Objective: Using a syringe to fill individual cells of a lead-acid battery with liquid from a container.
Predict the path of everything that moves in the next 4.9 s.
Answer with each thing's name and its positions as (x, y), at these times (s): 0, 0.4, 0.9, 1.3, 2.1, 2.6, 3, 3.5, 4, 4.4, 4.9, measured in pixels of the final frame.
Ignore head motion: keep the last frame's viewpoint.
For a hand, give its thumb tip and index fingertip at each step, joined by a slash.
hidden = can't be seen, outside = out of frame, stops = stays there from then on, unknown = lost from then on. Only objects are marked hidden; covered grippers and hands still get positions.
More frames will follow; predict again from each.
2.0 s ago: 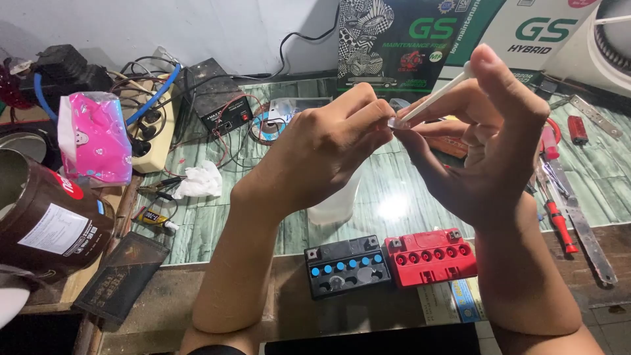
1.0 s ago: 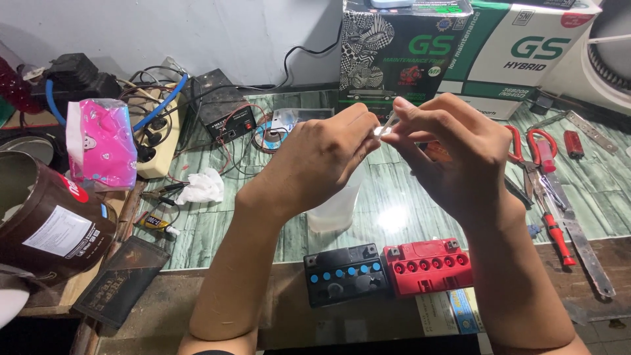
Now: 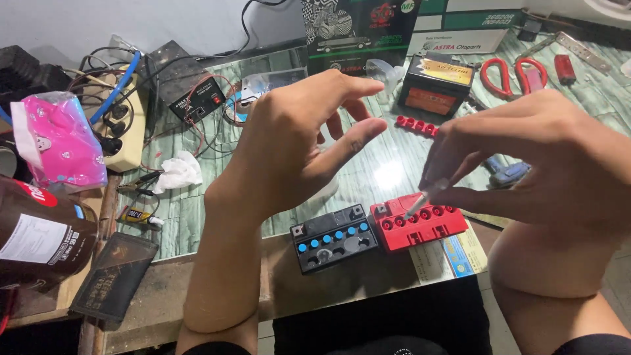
small clear plastic syringe: (424, 199) (395, 197) (387, 209) hidden hidden hidden hidden hidden hidden hidden hidden
left hand: (380, 127)/(379, 93) (379, 136)/(376, 120) (390, 199)/(377, 192) (391, 210)/(402, 198) (384, 196)/(383, 198) (386, 191)/(389, 195) (385, 186)/(383, 194) (378, 182)/(385, 193) (385, 178)/(386, 191) (392, 179)/(391, 185) (394, 179)/(392, 187)
right hand: (431, 204)/(431, 191) (398, 200)/(382, 183) (384, 215)/(395, 206) (396, 214)/(408, 204) (407, 198)/(412, 197) (407, 196)/(412, 197) (401, 198)/(416, 193) (409, 199)/(423, 188) (404, 200)/(424, 186) (401, 203)/(423, 183) (397, 208)/(432, 182)

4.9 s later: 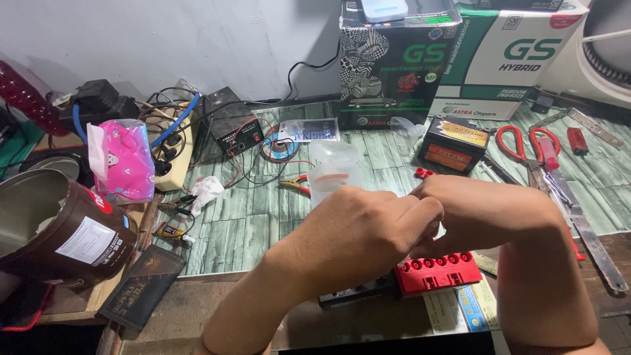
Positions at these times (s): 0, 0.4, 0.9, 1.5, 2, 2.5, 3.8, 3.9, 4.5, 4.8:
small clear plastic syringe: hidden (418, 229) hidden hidden (377, 150) (376, 151) (465, 247) (466, 246) (446, 242) (451, 242)
left hand: (415, 224)/(413, 230) (426, 233)/(465, 166) (401, 169)/(453, 161) (336, 117)/(397, 112) (367, 127)/(383, 111) (364, 129)/(374, 130) (399, 174)/(374, 188) (396, 178)/(374, 191) (429, 224)/(432, 221) (427, 236)/(433, 230)
right hand: (414, 253)/(449, 232) (429, 229)/(423, 222) (415, 180)/(419, 172) (372, 151)/(391, 155) (367, 154)/(391, 151) (372, 155)/(397, 155) (486, 240)/(505, 232) (480, 247)/(496, 232) (444, 252)/(458, 235) (452, 247)/(466, 231)

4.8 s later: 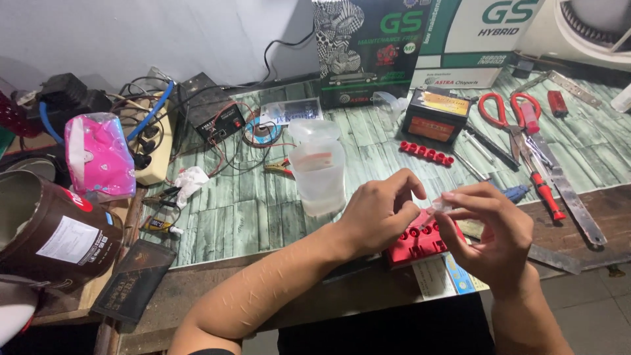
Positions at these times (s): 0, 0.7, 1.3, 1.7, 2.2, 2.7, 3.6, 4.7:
left hand: (411, 205)/(417, 200) (433, 230)/(424, 208) (429, 227)/(420, 216) (426, 225)/(423, 221) (424, 226)/(421, 220) (427, 224)/(413, 223) (429, 226)/(410, 223) (429, 225)/(417, 225)
right hand: (435, 214)/(447, 197) (430, 214)/(433, 204) (425, 223)/(437, 217) (418, 217)/(438, 213) (422, 216)/(443, 211) (430, 210)/(448, 208) (436, 205)/(451, 199) (446, 185)/(454, 188)

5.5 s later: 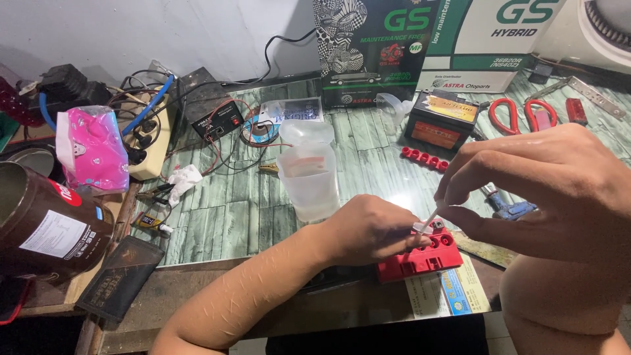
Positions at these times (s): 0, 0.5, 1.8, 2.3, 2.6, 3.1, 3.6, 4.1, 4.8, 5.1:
small clear plastic syringe: (424, 227) (363, 170) (270, 109) (290, 134) (361, 186) (428, 226) (448, 222) (434, 225) (428, 198) (425, 200)
left hand: (424, 243)/(412, 241) (380, 191)/(378, 200) (280, 104)/(239, 59) (306, 127)/(270, 93) (377, 204)/(345, 131) (424, 242)/(402, 159) (408, 217)/(416, 205) (418, 235)/(438, 216) (418, 229)/(431, 210) (417, 231)/(438, 207)
right hand: (440, 212)/(452, 202) (419, 201)/(417, 136) (414, 175)/(408, 102) (410, 181)/(403, 140) (399, 214)/(385, 162) (437, 212)/(437, 191) (465, 202)/(481, 197) (443, 208)/(451, 196) (439, 171)/(437, 161) (430, 155)/(438, 152)

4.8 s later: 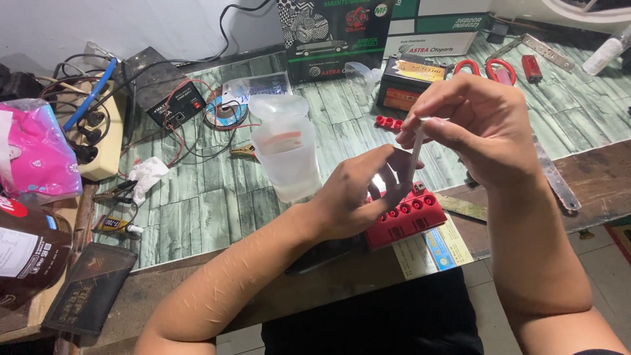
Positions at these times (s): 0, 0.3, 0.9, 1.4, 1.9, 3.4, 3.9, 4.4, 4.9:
small clear plastic syringe: (415, 154) (410, 157) (427, 161) (405, 179) (399, 184) hidden (388, 154) (365, 168) (368, 174)
left hand: (405, 189)/(416, 168) (405, 190)/(423, 163) (382, 180)/(408, 161) (376, 164)/(387, 160) (380, 164)/(395, 164) (352, 139)/(367, 150) (341, 115)/(376, 121) (361, 140)/(349, 149) (368, 154)/(339, 159)
right hand: (424, 124)/(421, 114) (413, 111)/(420, 107) (472, 122)/(475, 121) (433, 212)/(453, 214) (417, 229)/(439, 233) unknown

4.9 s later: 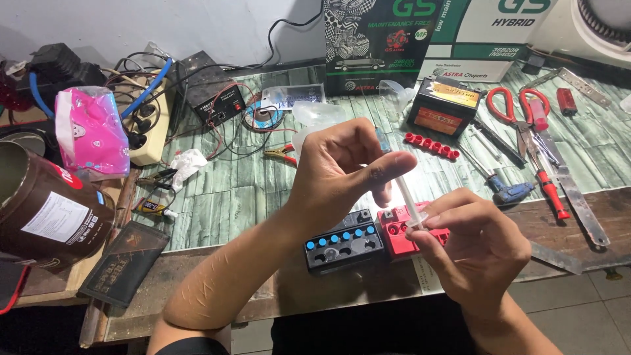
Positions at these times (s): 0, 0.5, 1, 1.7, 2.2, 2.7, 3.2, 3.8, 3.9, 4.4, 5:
small clear plastic syringe: (402, 185) (541, 126) (492, 194) (444, 209) (439, 206) (437, 215) (438, 210) (441, 209) (442, 206) stops
left hand: (409, 167)/(379, 169) (354, 347)/(345, 334) (410, 246)/(384, 218) (443, 231)/(431, 192) (431, 222)/(432, 207) (435, 200)/(444, 173) (441, 213)/(441, 200) (440, 203)/(447, 197) (450, 205)/(452, 198) (448, 205)/(446, 194) (444, 206)/(448, 194)
right hand: (410, 232)/(433, 222) (613, 142)/(622, 141) (536, 171)/(552, 173) (448, 206)/(451, 202) (440, 210)/(455, 206) (447, 201)/(457, 207) (442, 206)/(450, 210) (456, 193)/(471, 192) (455, 198)/(471, 190) (453, 199)/(459, 187) (462, 197)/(466, 188)

